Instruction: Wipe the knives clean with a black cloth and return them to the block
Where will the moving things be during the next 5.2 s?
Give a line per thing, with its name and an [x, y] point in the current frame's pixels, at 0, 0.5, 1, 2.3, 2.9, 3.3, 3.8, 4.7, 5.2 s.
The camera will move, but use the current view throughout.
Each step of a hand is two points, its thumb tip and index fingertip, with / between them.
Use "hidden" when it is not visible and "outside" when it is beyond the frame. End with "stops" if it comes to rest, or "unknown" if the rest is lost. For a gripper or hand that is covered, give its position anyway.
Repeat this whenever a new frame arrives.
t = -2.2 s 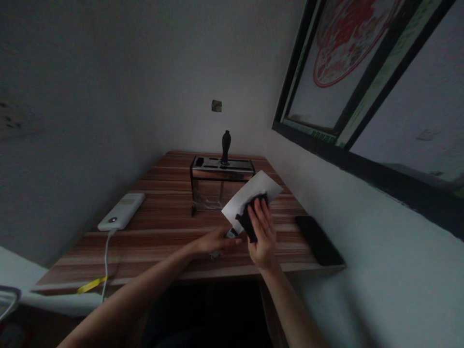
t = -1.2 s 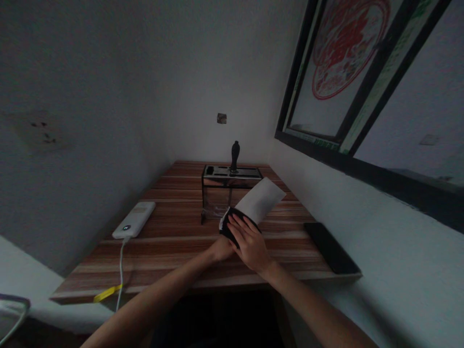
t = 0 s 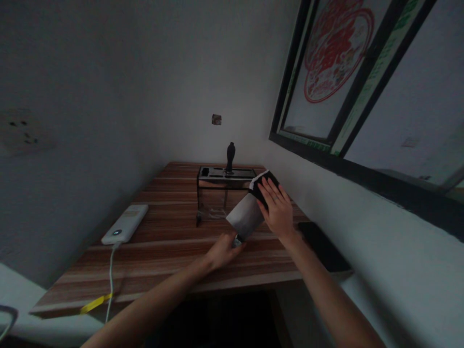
black cloth: [262, 187] [257, 196] [232, 227] [261, 198] [276, 191] [268, 196] [234, 228] [234, 226] [237, 217]
left hand: [245, 243]/[240, 246] [245, 244]/[242, 245] [239, 251]/[246, 239] [246, 246]/[242, 246] [246, 247]/[241, 249] [245, 246]/[241, 248] [241, 250]/[246, 235] [239, 249]/[244, 229] [241, 246]/[245, 229]
right hand: [258, 202]/[257, 184] [254, 211]/[250, 194] [229, 245]/[221, 226] [257, 214]/[255, 197] [269, 204]/[271, 186] [262, 212]/[259, 195] [233, 244]/[224, 228] [229, 245]/[222, 229] [236, 236]/[229, 220]

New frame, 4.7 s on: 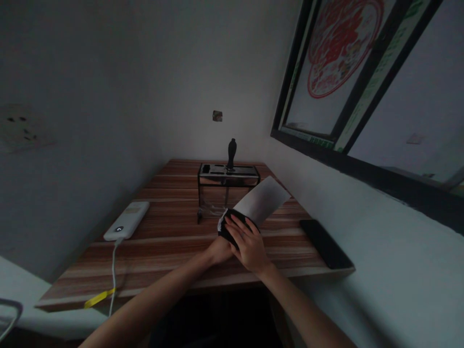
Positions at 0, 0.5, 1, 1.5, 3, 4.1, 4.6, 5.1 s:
black cloth: [235, 223] [238, 214] [261, 194] [275, 185] [235, 222] [273, 186] [274, 187] [236, 219]
left hand: [241, 245]/[246, 226] [242, 243]/[247, 226] [247, 242]/[243, 241] [247, 243]/[243, 244] [241, 243]/[247, 227] [247, 243]/[243, 243] [247, 244]/[242, 245] [241, 245]/[247, 232]
right hand: [231, 242]/[223, 226] [237, 233]/[230, 217] [258, 210]/[253, 194] [269, 199]/[267, 183] [231, 240]/[223, 224] [268, 199]/[264, 184] [267, 201]/[265, 184] [232, 236]/[225, 218]

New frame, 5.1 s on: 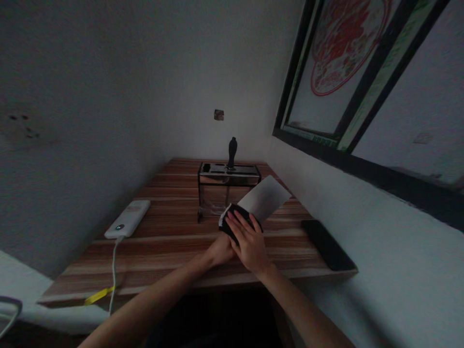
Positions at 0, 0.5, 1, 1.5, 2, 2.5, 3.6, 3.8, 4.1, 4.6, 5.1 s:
black cloth: [236, 218] [234, 223] [237, 215] [257, 194] [274, 184] [252, 202] [234, 222] [236, 218] [244, 207] [265, 187] [276, 182]
left hand: [241, 245]/[247, 232] [240, 246]/[246, 229] [242, 243]/[249, 230] [246, 240]/[242, 241] [245, 242]/[241, 242] [245, 241]/[242, 242] [241, 244]/[246, 226] [242, 242]/[248, 228] [245, 240]/[244, 242] stops
right hand: [232, 236]/[225, 217] [230, 242]/[222, 223] [235, 233]/[228, 216] [253, 211]/[249, 193] [266, 198]/[265, 180] [247, 218]/[244, 202] [230, 241]/[223, 225] [234, 236]/[226, 221] [243, 222]/[236, 208] [262, 202]/[257, 187] [270, 195]/[266, 180]

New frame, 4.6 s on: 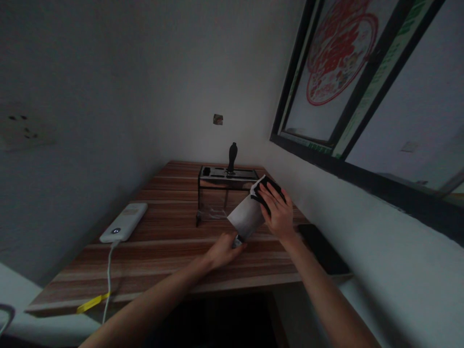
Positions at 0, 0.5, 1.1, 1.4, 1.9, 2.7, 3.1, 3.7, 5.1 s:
steel cleaver: [252, 211] [254, 210] [252, 211] [256, 205] [254, 208] [260, 203] [252, 212] [256, 213] [258, 209]
black cloth: [265, 190] [276, 186] [255, 200] [241, 216] [232, 226] [245, 209] [266, 192] [276, 188] [237, 225]
left hand: [245, 244]/[241, 245] [245, 246]/[241, 247] [246, 244]/[243, 245] [241, 246]/[245, 241] [238, 246]/[244, 233] [245, 244]/[244, 246] [245, 244]/[242, 246] [246, 246]/[242, 247] [242, 247]/[248, 230]
right hand: [262, 205]/[257, 191] [270, 199]/[267, 184] [251, 216]/[246, 201] [237, 232]/[230, 218] [229, 244]/[221, 228] [245, 226]/[238, 211] [262, 207]/[257, 192] [269, 203]/[269, 186] [235, 241]/[227, 226]

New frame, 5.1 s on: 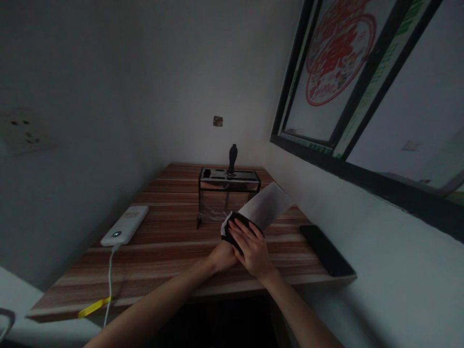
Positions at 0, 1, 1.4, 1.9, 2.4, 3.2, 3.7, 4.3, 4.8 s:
black cloth: [238, 227] [277, 187] [270, 195] [236, 229] [237, 227] [247, 212] [276, 189] [258, 206] [235, 229]
left hand: [243, 249]/[249, 231] [248, 247]/[244, 249] [249, 247]/[244, 248] [243, 252]/[249, 234] [242, 249]/[249, 231] [247, 246]/[245, 249] [248, 248]/[244, 249] [249, 248]/[246, 249] [243, 252]/[247, 238]
right hand: [235, 244]/[227, 228] [273, 200]/[269, 184] [265, 207]/[262, 191] [232, 245]/[224, 229] [233, 246]/[225, 230] [247, 228]/[239, 213] [270, 202]/[268, 187] [253, 220]/[248, 205] [231, 249]/[225, 230]

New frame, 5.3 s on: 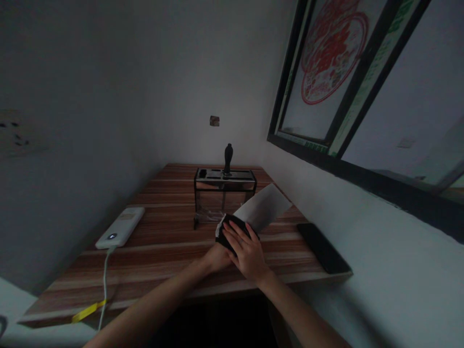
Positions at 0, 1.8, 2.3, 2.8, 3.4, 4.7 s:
steel cleaver: [257, 213] [262, 220] [265, 224] [273, 232] [274, 221] [256, 119]
black cloth: [233, 229] [291, 235] [267, 258] [266, 261] [262, 250] [253, 249]
left hand: [238, 252]/[244, 236] [244, 254]/[243, 255] [242, 257]/[245, 255] [240, 255]/[241, 241] [231, 227]/[237, 223] [278, 82]/[271, 78]
right hand: [227, 249]/[221, 230] [299, 218]/[292, 213] [273, 240]/[271, 237] [275, 248]/[274, 247] [273, 237]/[269, 238] [268, 204]/[263, 203]

